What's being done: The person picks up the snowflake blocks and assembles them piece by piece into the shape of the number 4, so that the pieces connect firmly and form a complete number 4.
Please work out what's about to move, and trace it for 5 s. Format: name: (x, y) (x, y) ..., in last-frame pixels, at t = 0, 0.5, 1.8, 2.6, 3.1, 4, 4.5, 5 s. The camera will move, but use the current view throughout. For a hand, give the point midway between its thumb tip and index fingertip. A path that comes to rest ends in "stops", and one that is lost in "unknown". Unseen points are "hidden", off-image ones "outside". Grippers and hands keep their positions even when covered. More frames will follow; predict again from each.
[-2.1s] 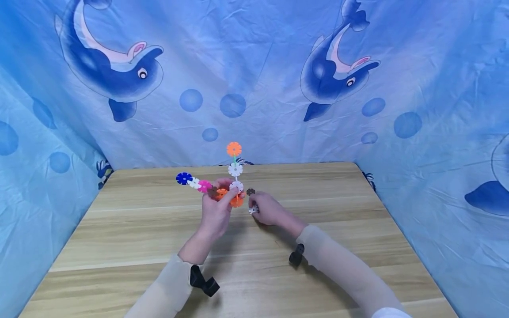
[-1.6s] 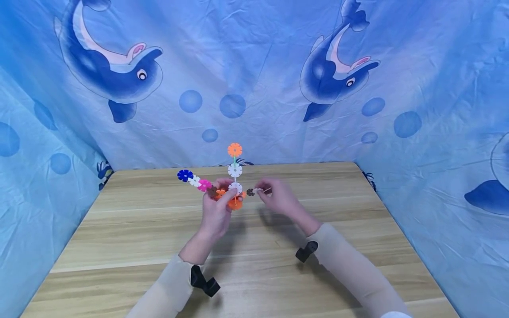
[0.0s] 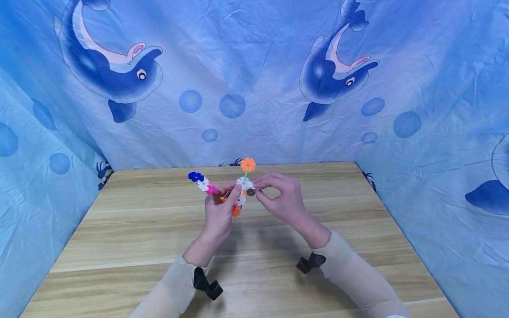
right hand: (251, 189) (251, 192) (253, 195) (255, 197) (260, 194) (255, 184) (251, 191) (246, 197)

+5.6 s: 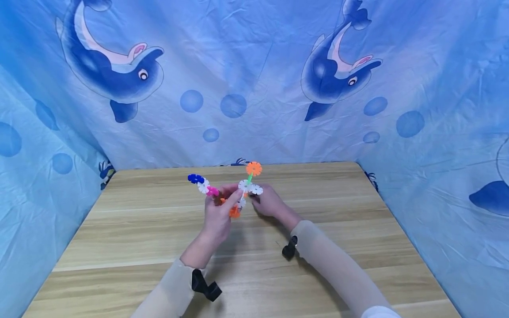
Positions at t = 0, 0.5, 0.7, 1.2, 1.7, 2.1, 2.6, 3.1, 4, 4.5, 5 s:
multicolored snowflake block assembly: (240, 200) (239, 198) (239, 197) (239, 195) (237, 194) (237, 195) (240, 198) (242, 198) (245, 192) (251, 177) (245, 179)
white snowflake block: (257, 190) (255, 187) (255, 187) (254, 184) (251, 182) (252, 183) (254, 186) (257, 188) (265, 193) (271, 188) (263, 191)
brown snowflake block: hidden (258, 197) (263, 193) (269, 186) (269, 181) (265, 184) (265, 186) (267, 188) (268, 195) (267, 192) (263, 197)
left hand: (235, 188) (233, 185) (233, 185) (233, 182) (230, 179) (231, 180) (235, 185) (239, 186) (238, 186) (245, 193) (256, 190)
right hand: (244, 198) (253, 200) (262, 198) (264, 187) (267, 182) (264, 184) (263, 187) (265, 189) (266, 197) (267, 194) (260, 199)

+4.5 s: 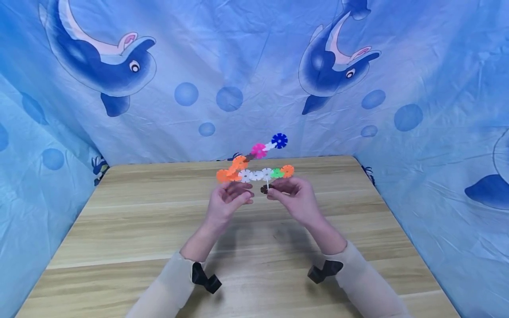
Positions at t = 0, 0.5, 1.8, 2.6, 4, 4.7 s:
multicolored snowflake block assembly: (248, 172) (242, 175) (221, 176) (227, 179) (223, 183) (242, 188)
white snowflake block: (268, 184) (261, 186) (243, 187) (247, 193) hidden hidden
brown snowflake block: (265, 189) (261, 194) (244, 188) (248, 194) (240, 198) hidden
orange snowflake block: (241, 190) (241, 190) (241, 190) hidden (271, 170) (264, 180)
left hand: (242, 190) (253, 186) (236, 177) (242, 183) (237, 185) (253, 188)
right hand: (264, 190) (257, 195) (245, 185) (235, 192) (263, 171) (261, 180)

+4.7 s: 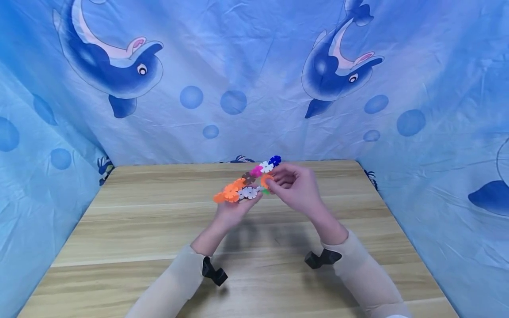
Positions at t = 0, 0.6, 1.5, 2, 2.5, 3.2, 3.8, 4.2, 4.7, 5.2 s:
orange snowflake block: (266, 181) (266, 186) (267, 185) (261, 184) (256, 183) (257, 176) stops
pink snowflake block: hidden hidden hidden hidden hidden hidden hidden (247, 206) (265, 191) (286, 175)
left hand: (256, 189) (258, 196) (256, 196) (254, 189) (244, 184) (244, 183) (246, 185) (249, 185) stops
right hand: (263, 181) (262, 189) (261, 185) (259, 189) (277, 170) (237, 198) (226, 201) (232, 202) (259, 197) (280, 176)

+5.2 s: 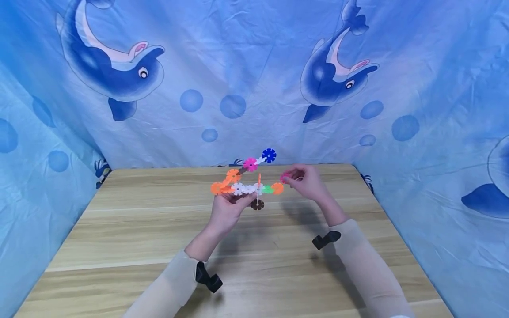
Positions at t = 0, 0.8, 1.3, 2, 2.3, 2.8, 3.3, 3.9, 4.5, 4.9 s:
multicolored snowflake block assembly: (240, 185) (243, 186) (245, 188) (247, 189) (248, 190) (244, 189) (242, 187) (253, 187) (257, 191) (255, 193)
white snowflake block: (258, 198) (261, 200) (263, 201) (264, 204) (264, 204) (262, 201) (260, 200) (271, 201) (274, 204) (272, 206)
brown snowflake block: (258, 204) (260, 207) (261, 208) (261, 211) (260, 210) (261, 208) (260, 208) (271, 210) (274, 213) (273, 215)
orange snowflake block: (259, 180) (262, 181) (265, 183) (267, 188) (268, 188) (265, 184) (261, 180) (271, 180) (273, 185) (271, 188)
pink snowflake block: (285, 178) (274, 172) (269, 174) (267, 177) (268, 178) (266, 175) (262, 171) (270, 170) (273, 177) (270, 180)
left hand: (249, 191) (252, 190) (254, 193) (255, 194) (255, 193) (253, 191) (251, 193) (234, 189) (234, 194) (234, 197)
right hand: (279, 179) (269, 171) (267, 173) (264, 177) (264, 178) (266, 174) (268, 194) (278, 191) (281, 196) (278, 197)

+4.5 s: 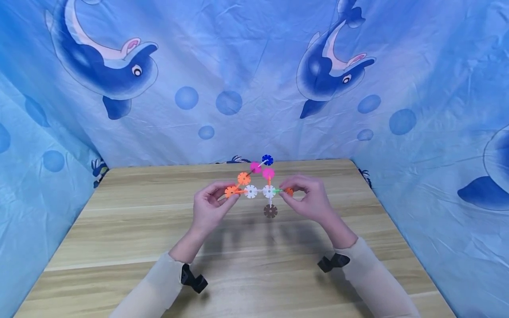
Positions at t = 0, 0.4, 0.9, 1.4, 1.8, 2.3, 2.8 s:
multicolored snowflake block assembly: (253, 188) (251, 191) (250, 198) (250, 203) (249, 205) (249, 208) (248, 210)
white snowflake block: (270, 201) (269, 203) (266, 209) (265, 214) (263, 216) (263, 218) (262, 220)
brown snowflake block: (270, 210) (270, 212) (267, 217) (265, 221) (264, 223) (265, 225) (262, 227)
orange snowflake block: (270, 182) (267, 185) (264, 193) (263, 198) (262, 201) (260, 204) (260, 207)
pink snowflake block: (269, 174) (266, 177) (262, 185) (261, 191) (260, 194) (259, 199) (258, 201)
left hand: (231, 192) (231, 195) (232, 202) (233, 206) (233, 206) (232, 210) (232, 212)
right hand: (277, 193) (274, 194) (270, 202) (268, 207) (267, 209) (266, 210) (264, 214)

